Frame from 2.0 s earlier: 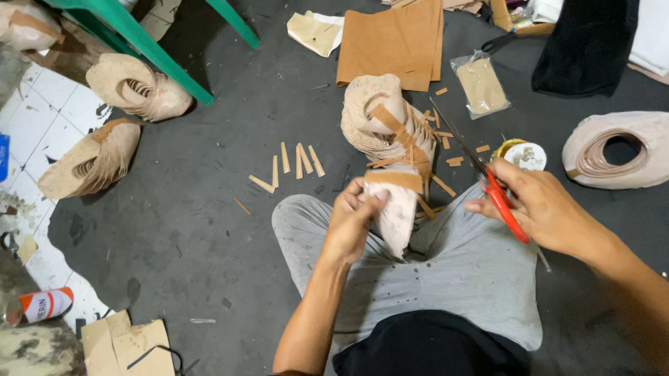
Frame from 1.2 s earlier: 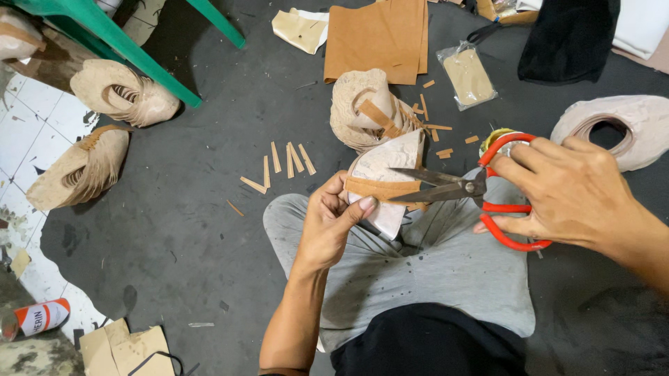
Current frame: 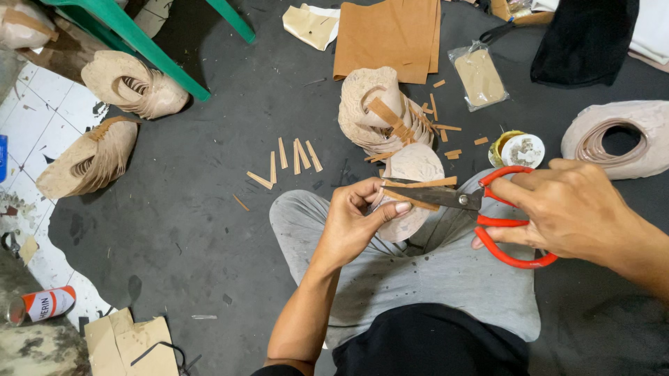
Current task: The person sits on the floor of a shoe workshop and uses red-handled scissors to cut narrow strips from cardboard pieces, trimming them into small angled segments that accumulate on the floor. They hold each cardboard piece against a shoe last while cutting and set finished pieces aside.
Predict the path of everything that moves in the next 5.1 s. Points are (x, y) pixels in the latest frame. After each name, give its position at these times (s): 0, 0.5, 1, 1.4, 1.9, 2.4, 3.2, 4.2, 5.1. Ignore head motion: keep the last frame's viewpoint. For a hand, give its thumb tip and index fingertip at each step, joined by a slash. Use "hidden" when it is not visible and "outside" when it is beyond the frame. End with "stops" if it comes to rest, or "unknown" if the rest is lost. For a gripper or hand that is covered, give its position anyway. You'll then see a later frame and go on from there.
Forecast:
red-handled scissors: (470, 201) (484, 183) (471, 199) (477, 190) (480, 149) (494, 167) (605, 118) (454, 180) (489, 182)
beige shoe upper with tan strip: (409, 191) (412, 186) (416, 182) (418, 186) (404, 186) (429, 173) (627, 135) stops
beige shoe upper with tan strip: (374, 102) (374, 102) (374, 102) (374, 102) (374, 102) (374, 102) (380, 81) (365, 168) (377, 174)
left hand: (404, 207)/(407, 191) (399, 201)/(404, 194) (402, 201)/(410, 194) (403, 197)/(410, 192) (397, 192)/(397, 187) (428, 176)/(432, 157) (402, 90)/(391, 90) (379, 175)/(357, 149) (383, 195)/(378, 165)
right hand: (493, 243)/(503, 188) (494, 221)/(514, 179) (488, 237)/(504, 189) (495, 227)/(509, 181) (451, 171)/(474, 163) (500, 196)/(498, 170) (587, 128)/(614, 118) (453, 214)/(480, 172) (488, 226)/(509, 177)

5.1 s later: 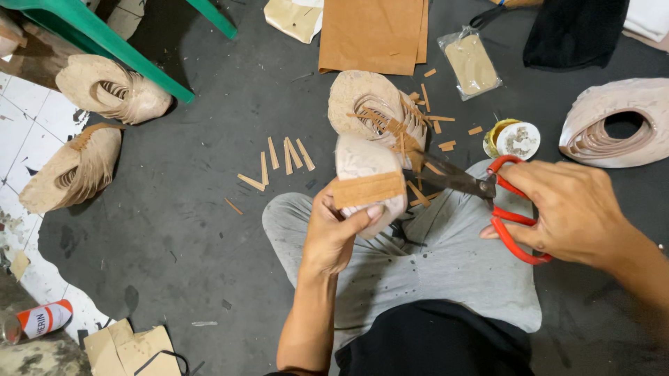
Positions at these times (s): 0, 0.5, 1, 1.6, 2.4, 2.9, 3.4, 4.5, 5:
red-handled scissors: (487, 188) (481, 200) (472, 201) (465, 203) (479, 151) (496, 166) (495, 193) (489, 204) (493, 205)
beige shoe upper with tan strip: (369, 184) (376, 194) (385, 184) (383, 183) (421, 206) (389, 196) (393, 189) (395, 196) (392, 197)
left hand: (377, 209)/(370, 176) (371, 203)/(375, 183) (385, 205)/(388, 187) (398, 209)/(402, 194) (379, 193)/(364, 174) (381, 191)/(378, 182) (387, 198)/(388, 179) (391, 205)/(389, 193) (385, 206)/(385, 192)
right hand: (488, 235)/(508, 182) (496, 246)/(504, 183) (490, 242)/(503, 187) (482, 247)/(499, 194) (464, 206)/(464, 189) (482, 198)/(503, 187) (507, 229)/(527, 172) (511, 248)/(524, 190) (515, 244)/(530, 185)

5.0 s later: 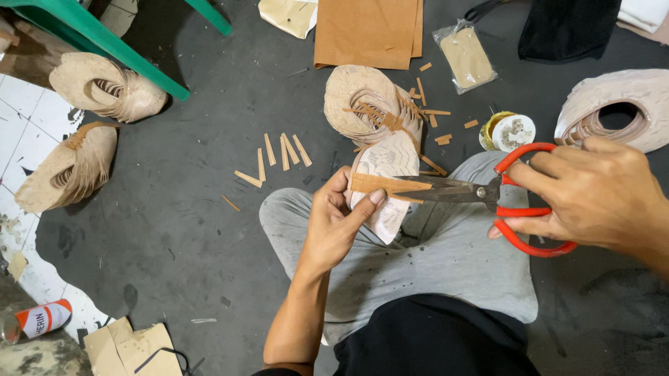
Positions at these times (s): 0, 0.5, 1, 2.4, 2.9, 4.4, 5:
red-handled scissors: (487, 193) (487, 193) (480, 197) (492, 202) (649, 81) (383, 129) (362, 130)
beige shoe upper with tan strip: (386, 186) (386, 186) (393, 184) (417, 212) (605, 58) (618, 109) (618, 109)
beige shoe upper with tan strip: (361, 98) (361, 98) (361, 98) (361, 98) (381, 85) (334, 124) (253, 114)
stack of beige shoe uppers: (373, 109) (373, 109) (373, 109) (373, 109) (373, 109) (374, 125) (365, 119)
left hand: (379, 194)/(379, 181) (378, 193)/(377, 180) (378, 198)/(382, 186) (423, 231)/(422, 218) (393, 96)/(389, 88) (322, 117)/(327, 109) (294, 123)/(295, 123)
right hand: (509, 232)/(523, 173) (508, 225)/(529, 176) (501, 236)/(521, 186) (469, 227)/(469, 193) (632, 105)/(664, 88) (361, 148)/(382, 125) (340, 157)/(361, 127)

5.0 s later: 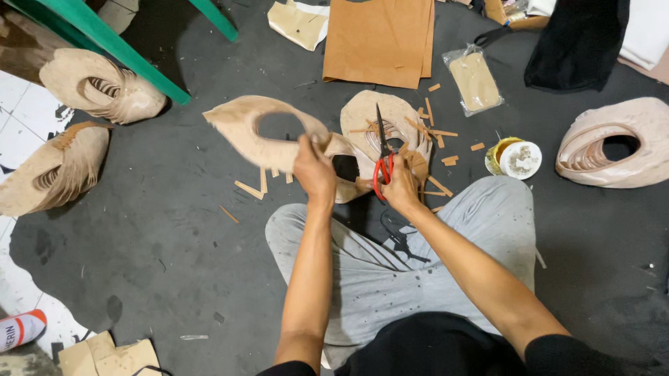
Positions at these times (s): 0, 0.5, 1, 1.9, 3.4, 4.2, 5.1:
red-handled scissors: (385, 155) (433, 117) (441, 140) (414, 100) (471, 223) (516, 223) (510, 228)
beige shoe upper with tan strip: (274, 133) (335, 96) (355, 103) (351, 106) (394, 216) (410, 208) (441, 206)
stack of beige shoe uppers: (383, 141) (355, 111) (371, 119) (368, 123) (395, 137) stops
left hand: (314, 143)/(314, 143) (377, 124)/(371, 112) (377, 122)/(378, 120) (387, 107)/(385, 114) (398, 219)/(379, 189) (403, 222)/(390, 188) (421, 224)/(422, 200)
right hand: (360, 181)/(384, 151) (393, 130)/(418, 115) (416, 154)/(430, 143) (385, 108)/(403, 99) (463, 257)/(500, 224) (516, 262)/(540, 220) (532, 270)/(549, 225)

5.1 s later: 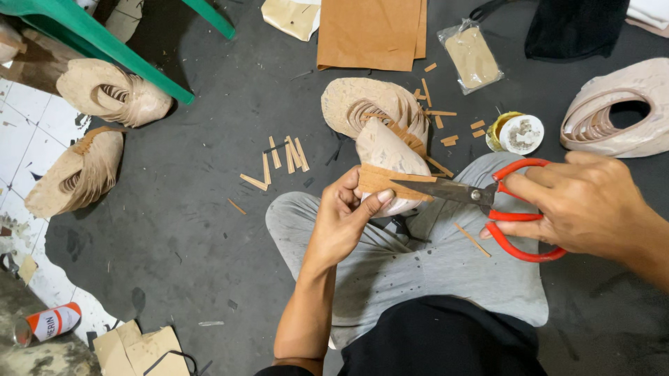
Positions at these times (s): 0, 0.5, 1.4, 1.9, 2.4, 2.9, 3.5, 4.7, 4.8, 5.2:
red-handled scissors: (482, 195) (474, 196) (483, 140) (494, 149) (491, 185) (480, 191) (475, 190) (475, 181) (492, 179) (524, 166)
beige shoe upper with tan strip: (391, 170) (389, 177) (420, 181) (403, 191) (387, 176) (390, 184) (400, 180) (382, 160) (407, 175) (451, 159)
left hand: (388, 194)/(390, 172) (395, 199)/(400, 181) (379, 187)/(362, 164) (410, 189)/(410, 173) (390, 189)/(392, 174) (399, 201)/(403, 185) (392, 194)/(393, 187) (386, 186)/(381, 169) (403, 201)/(402, 192) (396, 136)/(398, 130)
right hand: (504, 235)/(519, 189) (499, 231)/(509, 187) (460, 194)/(469, 172) (481, 182)/(500, 157) (500, 216)/(522, 171) (501, 230)/(513, 177) (497, 224)/(508, 181) (460, 211)/(477, 193) (468, 206)/(485, 187) (511, 185)/(524, 162)

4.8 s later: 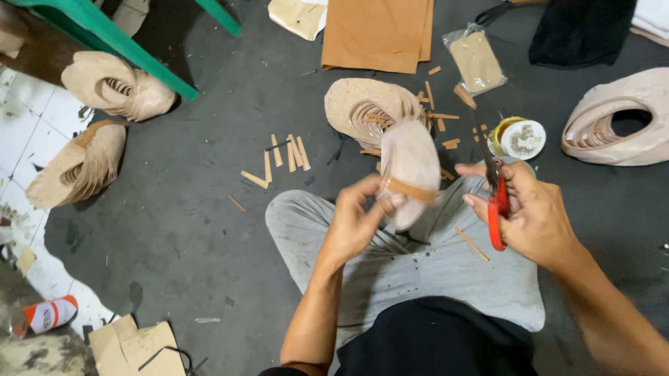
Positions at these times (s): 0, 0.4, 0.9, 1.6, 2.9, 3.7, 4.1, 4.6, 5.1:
red-handled scissors: (494, 181) (527, 169) (588, 115) (563, 126) (475, 184) (474, 195) (474, 196) (476, 198) (468, 195)
beige shoe upper with tan strip: (409, 175) (454, 160) (627, 112) stops
beige shoe upper with tan strip: (369, 109) (369, 109) (383, 95) (358, 98) (358, 169) (389, 173) stops
left hand: (405, 200)/(404, 191) (399, 136)/(401, 130) (410, 97)/(411, 108) (360, 96)/(351, 94) (369, 178)/(358, 152) (394, 197)/(391, 170) (393, 197)/(390, 169) (394, 193)/(393, 169) (400, 198)/(404, 180)
right hand: (469, 207)/(488, 189) (514, 187)/(527, 165) (591, 130)/(607, 108) (535, 145)/(545, 153) (467, 218)/(492, 186) (493, 231)/(502, 177) (490, 231)/(503, 183) (495, 234)/(513, 188) (487, 228)/(502, 185)

